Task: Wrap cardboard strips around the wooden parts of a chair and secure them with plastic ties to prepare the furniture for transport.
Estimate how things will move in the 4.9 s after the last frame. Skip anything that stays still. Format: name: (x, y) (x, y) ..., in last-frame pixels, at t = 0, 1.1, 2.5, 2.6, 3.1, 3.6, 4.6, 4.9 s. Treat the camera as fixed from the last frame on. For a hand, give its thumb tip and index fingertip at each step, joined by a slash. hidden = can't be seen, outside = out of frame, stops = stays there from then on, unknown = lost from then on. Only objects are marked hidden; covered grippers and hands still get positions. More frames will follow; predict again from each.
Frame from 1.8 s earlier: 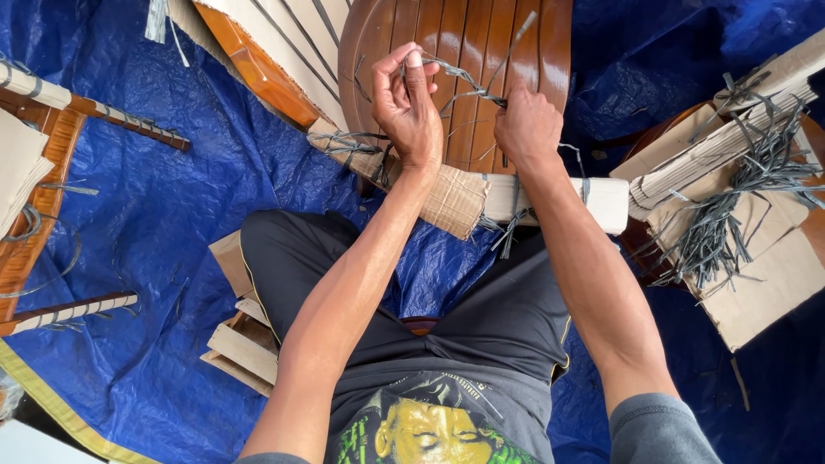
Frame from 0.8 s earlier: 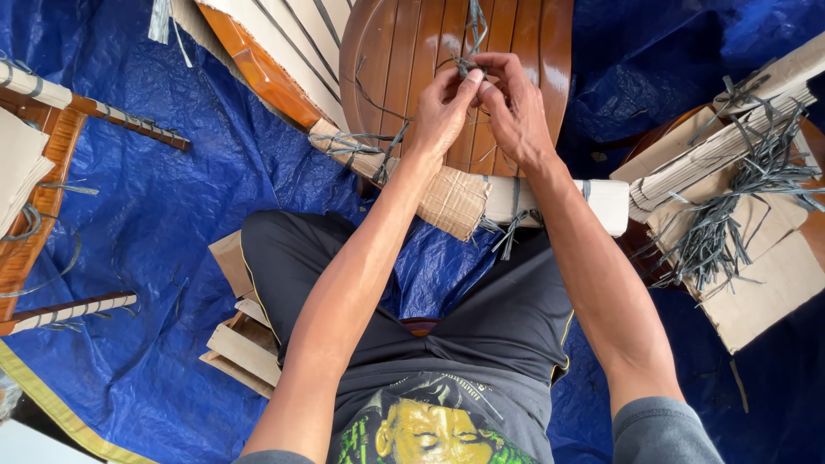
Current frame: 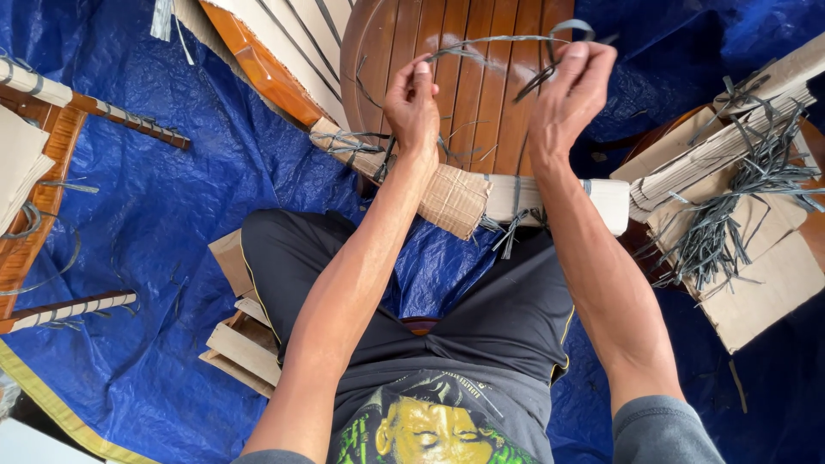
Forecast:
grey plastic tie: (516, 39) (467, 47) (430, 156) (433, 158) (434, 172) (453, 142) (439, 131) (438, 144)
left hand: (429, 69)/(433, 59) (374, 63)/(386, 49) (443, 166)/(446, 153) (445, 165)/(443, 156) (424, 188)/(429, 192) (421, 216)/(413, 222) (437, 85)/(435, 91) (442, 146)/(443, 115)
right hand: (576, 46)/(564, 57) (527, 55)/(522, 65) (450, 158)/(447, 149) (447, 156)/(444, 149) (453, 124)/(451, 124) (458, 136)/(443, 132) (441, 123)/(443, 133) (447, 134)/(458, 139)

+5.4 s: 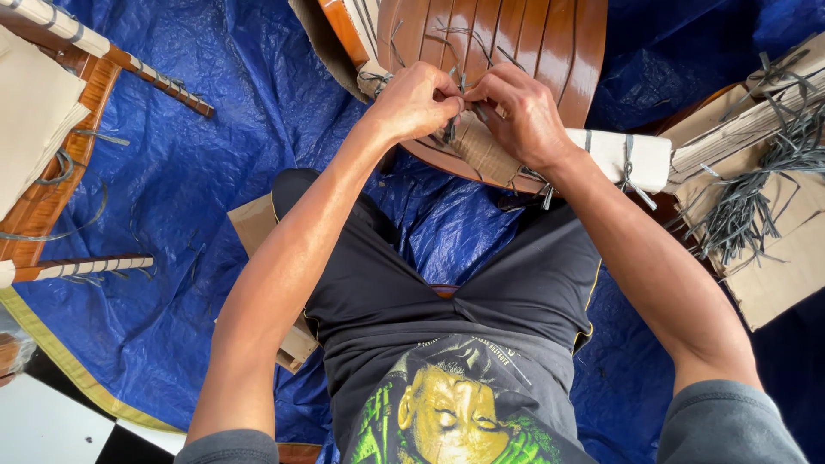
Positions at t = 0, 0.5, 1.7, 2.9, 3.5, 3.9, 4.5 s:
left hand: (455, 104)/(456, 103) (455, 108)/(446, 112) (460, 109)/(447, 120) (448, 82)/(447, 96) (451, 121)/(444, 92) (438, 110)/(430, 85) (439, 105)/(448, 96)
right hand: (478, 109)/(473, 98) (484, 90)/(483, 101) (464, 100)/(468, 105) (456, 105)/(461, 119) (456, 120)/(465, 114) (456, 119)/(462, 109) (461, 117)/(465, 101)

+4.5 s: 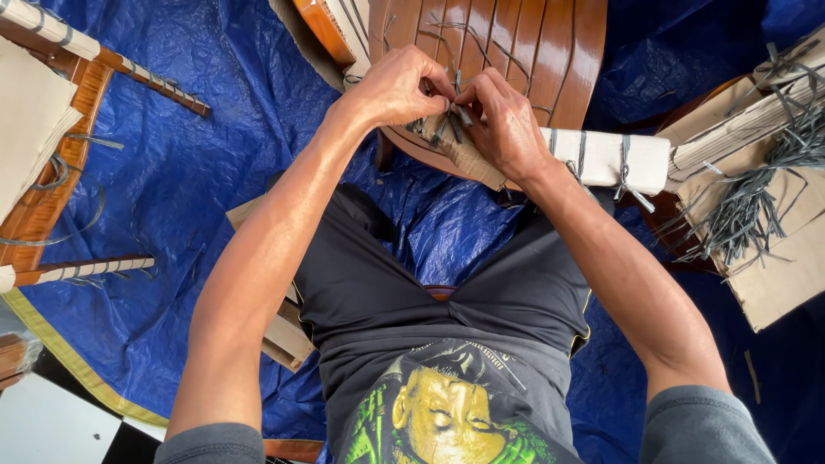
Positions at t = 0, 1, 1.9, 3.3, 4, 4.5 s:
grey plastic tie: (454, 113) (457, 158) stops
thin grey plastic tie: hidden (448, 90) (448, 90) (443, 112) (490, 121) (482, 146)
left hand: (441, 104)/(451, 94) (380, 148)/(379, 129) (301, 244)/(283, 234) (292, 255)/(252, 238) (391, 239)/(385, 219) (478, 214)/(478, 213)
right hand: (464, 115)/(468, 100) (508, 76)/(512, 78) (529, 42)/(536, 51) (431, 98)/(436, 96) (494, 134)/(500, 134) (491, 138)/(494, 142)

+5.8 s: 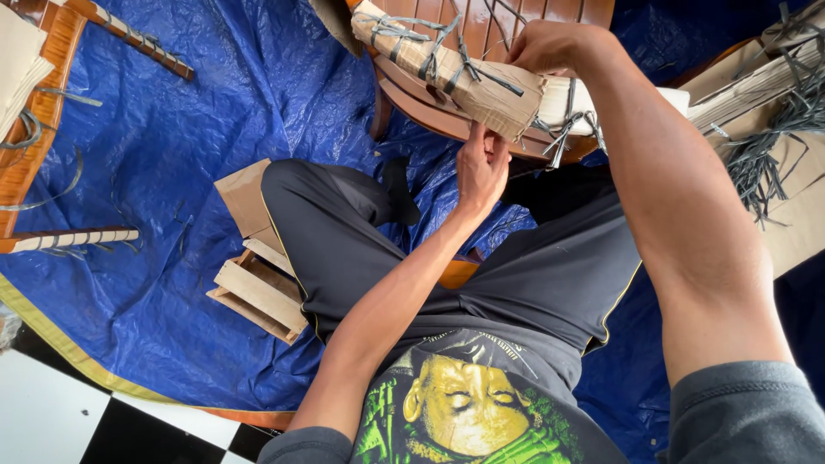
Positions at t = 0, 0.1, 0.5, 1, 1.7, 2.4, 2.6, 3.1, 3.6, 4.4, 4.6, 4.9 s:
thin grey plastic tie: (508, 54) (507, 55) (505, 48) (504, 53) (491, 54) (513, 54) (484, 84) (479, 105) (483, 103) (471, 102) (472, 99) (518, 44)
left hand: (507, 132)/(499, 120) (510, 130)/(501, 119) (499, 126)/(496, 120) (487, 103)/(496, 109) (479, 122)/(477, 122) (485, 101)/(470, 104) (484, 85)/(470, 82) (492, 78)/(478, 73) (479, 98)/(491, 86) (465, 96)/(473, 87) (462, 89)/(468, 78) (501, 64)/(503, 56)
right hand: (508, 80)/(505, 69) (516, 82)/(511, 69) (510, 82)/(512, 77) (502, 83)/(504, 79) (489, 60)/(497, 66) (513, 26)/(536, 37) (496, 56)/(517, 54) (484, 108)/(495, 104) (484, 105)/(493, 104) (483, 93)/(483, 78) (492, 79)/(495, 70) (534, 25)/(540, 28)

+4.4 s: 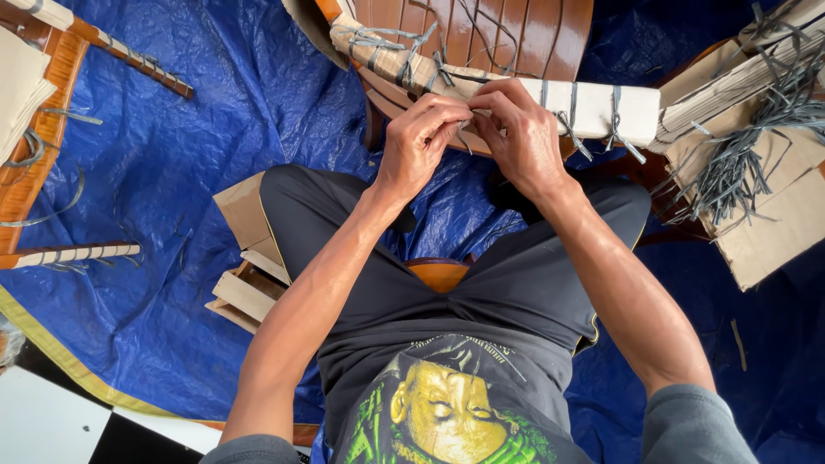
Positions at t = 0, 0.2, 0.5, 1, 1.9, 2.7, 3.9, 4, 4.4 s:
thin grey plastic tie: (465, 126) (466, 123) (510, 70) (517, 54) (514, 56) (502, 63) hidden hidden hidden
left hand: (459, 121)/(466, 112) (456, 114)/(461, 104) (493, 90)/(495, 83) (515, 51)/(504, 51) (508, 61)/(497, 65) (510, 52)/(502, 47) outside outside/(406, 0) (405, 2)/(399, 15)
right hand: (478, 117)/(476, 103) (486, 103)/(487, 95) (525, 51)/(531, 53) (512, 50)/(515, 57) (503, 54)/(508, 62) (495, 75)/(492, 72) unknown

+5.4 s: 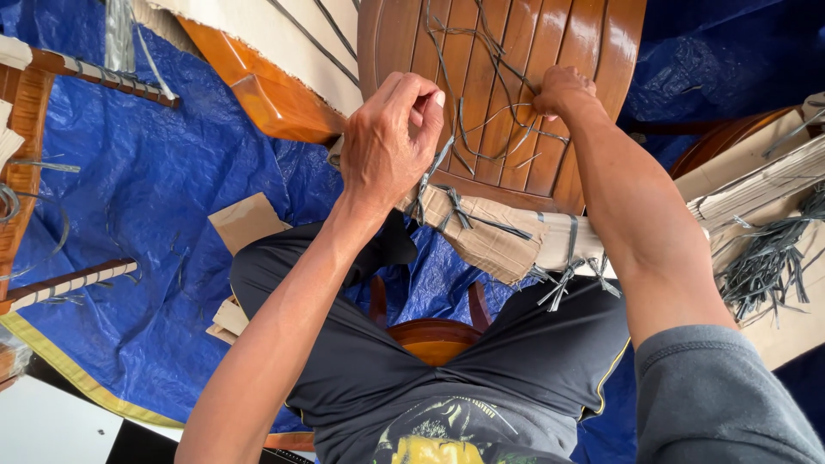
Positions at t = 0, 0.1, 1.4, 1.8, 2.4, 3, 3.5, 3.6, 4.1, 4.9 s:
thin grey plastic tie: (518, 75) (517, 70) (521, 167) (523, 180) (512, 176) (548, 226) (527, 317) (523, 318) (502, 342) (511, 324)
left hand: (439, 98)/(432, 100) (439, 98)/(433, 102) (500, 251)/(482, 224) (501, 229)/(503, 220) (494, 209)/(491, 194) (483, 268)/(479, 260) (481, 300)/(469, 296) (480, 302)/(468, 301) (510, 321)/(493, 316) (501, 276)/(503, 264)
right hand: (543, 102)/(554, 100) (543, 95)/(553, 98) (516, 194)/(512, 178) (511, 197)/(507, 192) (505, 190)/(510, 184) (555, 175)/(559, 173) (544, 270)/(534, 253) (528, 279)/(523, 268) (514, 279)/(511, 268) (514, 289)/(520, 284)

